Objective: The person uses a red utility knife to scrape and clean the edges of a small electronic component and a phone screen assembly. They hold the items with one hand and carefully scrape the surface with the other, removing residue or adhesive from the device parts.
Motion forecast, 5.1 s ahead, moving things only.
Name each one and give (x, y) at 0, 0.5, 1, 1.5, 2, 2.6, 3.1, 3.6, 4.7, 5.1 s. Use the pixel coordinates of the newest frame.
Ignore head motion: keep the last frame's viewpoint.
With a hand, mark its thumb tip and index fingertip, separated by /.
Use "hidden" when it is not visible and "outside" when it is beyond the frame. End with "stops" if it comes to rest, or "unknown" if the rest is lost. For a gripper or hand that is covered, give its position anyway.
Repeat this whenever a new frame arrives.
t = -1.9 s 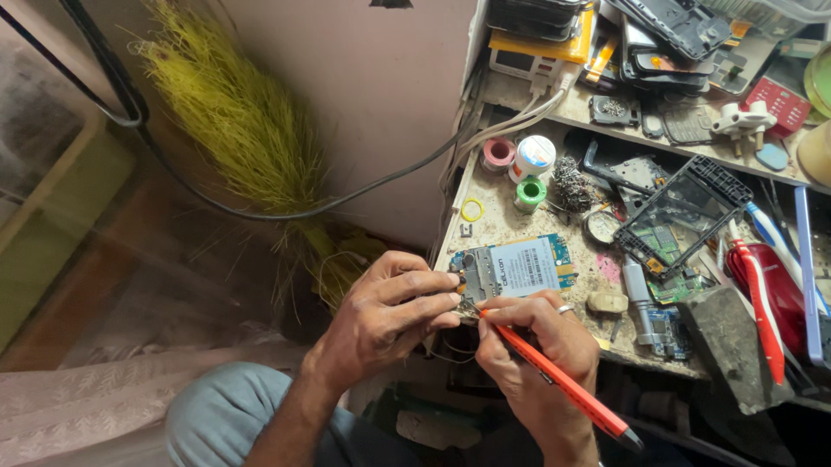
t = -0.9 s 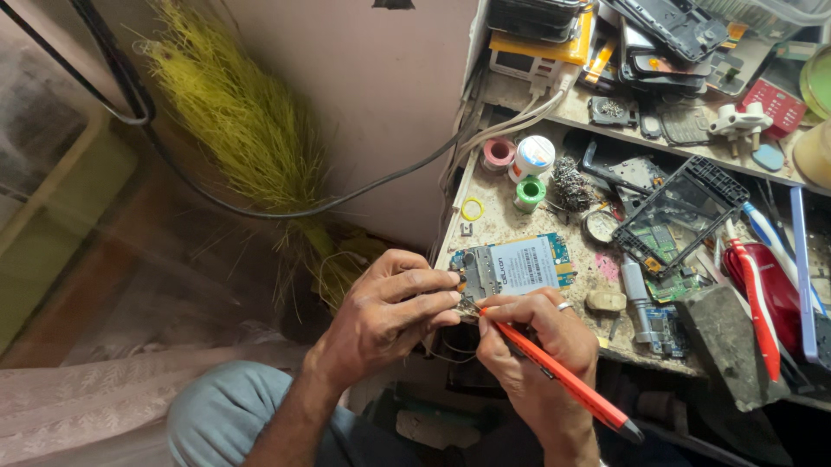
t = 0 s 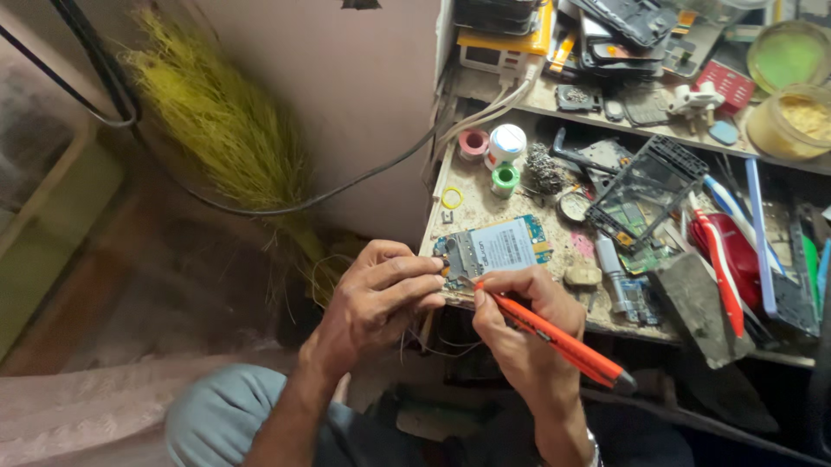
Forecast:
red utility knife: (548, 333) (539, 331) (533, 333) (530, 336) (529, 338) (530, 341) (528, 342) (528, 343) (527, 342) (536, 342)

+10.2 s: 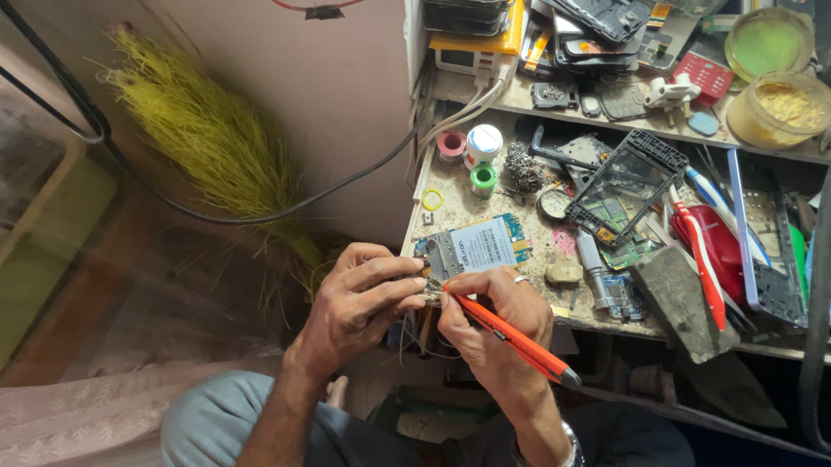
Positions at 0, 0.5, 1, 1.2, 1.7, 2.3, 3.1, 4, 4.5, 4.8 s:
red utility knife: (509, 333) (508, 334) (509, 335) (508, 336) (508, 336) (514, 337) outside (724, 125) outside outside
phone circuit board with white label: (470, 249) (471, 249) (471, 250) (470, 250) (470, 250) (470, 251) (473, 272) stops
black phone screen frame: (627, 187) (627, 187) (627, 187) (627, 187) (627, 187) (627, 187) (627, 187) (632, 186) (768, 152) (807, 186)
left hand: (422, 305)/(418, 283) (422, 304)/(418, 282) (423, 306)/(418, 282) (423, 307)/(418, 283) (422, 307)/(417, 283) (419, 305)/(417, 282) outside/(468, 451) outside/(447, 458) outside/(438, 460) outside/(427, 461)
right hand: (446, 293)/(459, 289) (445, 294)/(460, 288) (446, 293)/(459, 286) (445, 293)/(460, 287) (444, 294)/(459, 288) (449, 294)/(464, 289) (767, 226)/(714, 231) (676, 151)/(697, 174) outside outside

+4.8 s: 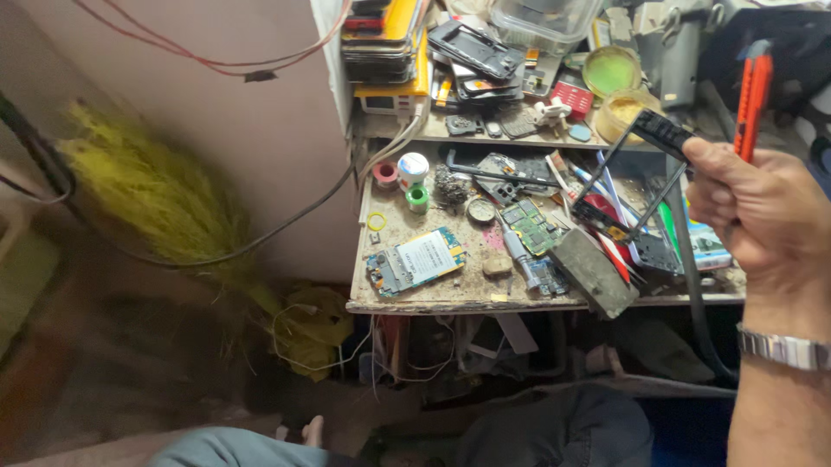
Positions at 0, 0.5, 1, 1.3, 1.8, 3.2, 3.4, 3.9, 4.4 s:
red utility knife: (747, 130) (731, 144) (706, 144) (707, 142) (724, 133) (763, 140) (771, 141) outside outside
phone circuit board with white label: (414, 262) (414, 262) (414, 262) (414, 262) (414, 262) (423, 254) (423, 256) (452, 220) (543, 190)
black phone screen frame: (632, 174) (620, 189) (603, 191) (604, 191) (615, 188) (652, 186) (658, 185) (710, 169) (725, 188)
left hand: (402, 451)/(399, 422) (392, 452)/(390, 429) (375, 461)/(377, 448) outside/(361, 459) (264, 415)/(255, 408) (420, 285)/(412, 217) (424, 290)/(417, 221) (439, 226)/(438, 207) (543, 188)/(529, 166)
right hand: (700, 144)/(713, 171) (684, 157)/(700, 188) (662, 158)/(669, 182) (662, 159)/(680, 185) (677, 156)/(679, 179) (721, 157)/(730, 196) (730, 157)/(736, 194) (785, 140)/(790, 179) (807, 165)/(812, 209)

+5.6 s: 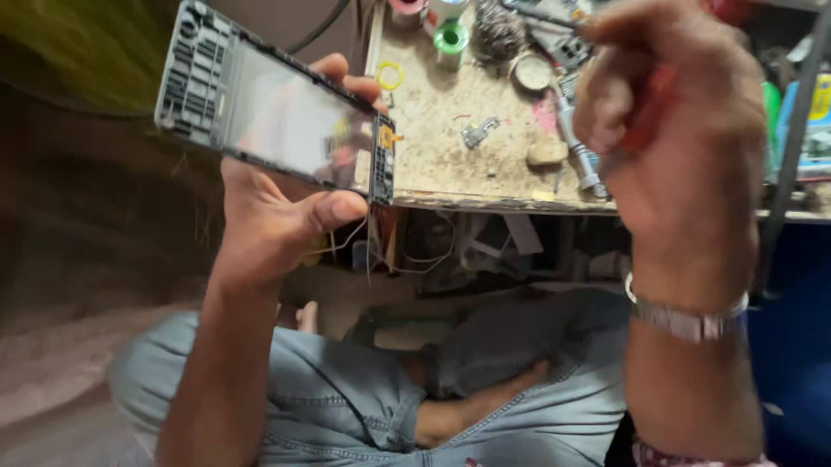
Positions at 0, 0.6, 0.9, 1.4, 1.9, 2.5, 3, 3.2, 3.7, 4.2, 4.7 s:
red utility knife: (652, 110) (625, 173) (554, 201) (524, 255) (490, 238) (461, 220) (545, 233) (571, 241) (493, 262) (473, 260) (467, 259)
black phone screen frame: (279, 110) (332, 152) (344, 160) (347, 185) (303, 249) (268, 236) (254, 207) (312, 193) (332, 205) stops
left hand: (363, 207)/(336, 74) (389, 215)/(348, 103) (388, 227)/(358, 114) (391, 248)/(368, 137) (373, 293)/(340, 169) (319, 309)/(309, 172) (325, 264)/(297, 146) (370, 244)/(321, 137) (381, 254)/(338, 139) (379, 254)/(336, 143) (377, 259)/(331, 150)
right hand: (692, 18)/(610, 62) (586, 155)/(542, 157) (465, 186)/(475, 166) (448, 202)/(449, 184) (415, 213)/(424, 183) (401, 219)/(400, 176) (476, 197)/(483, 161) (506, 195)/(497, 164) (431, 215)/(434, 193) (413, 210)/(429, 191) (395, 207)/(404, 193)

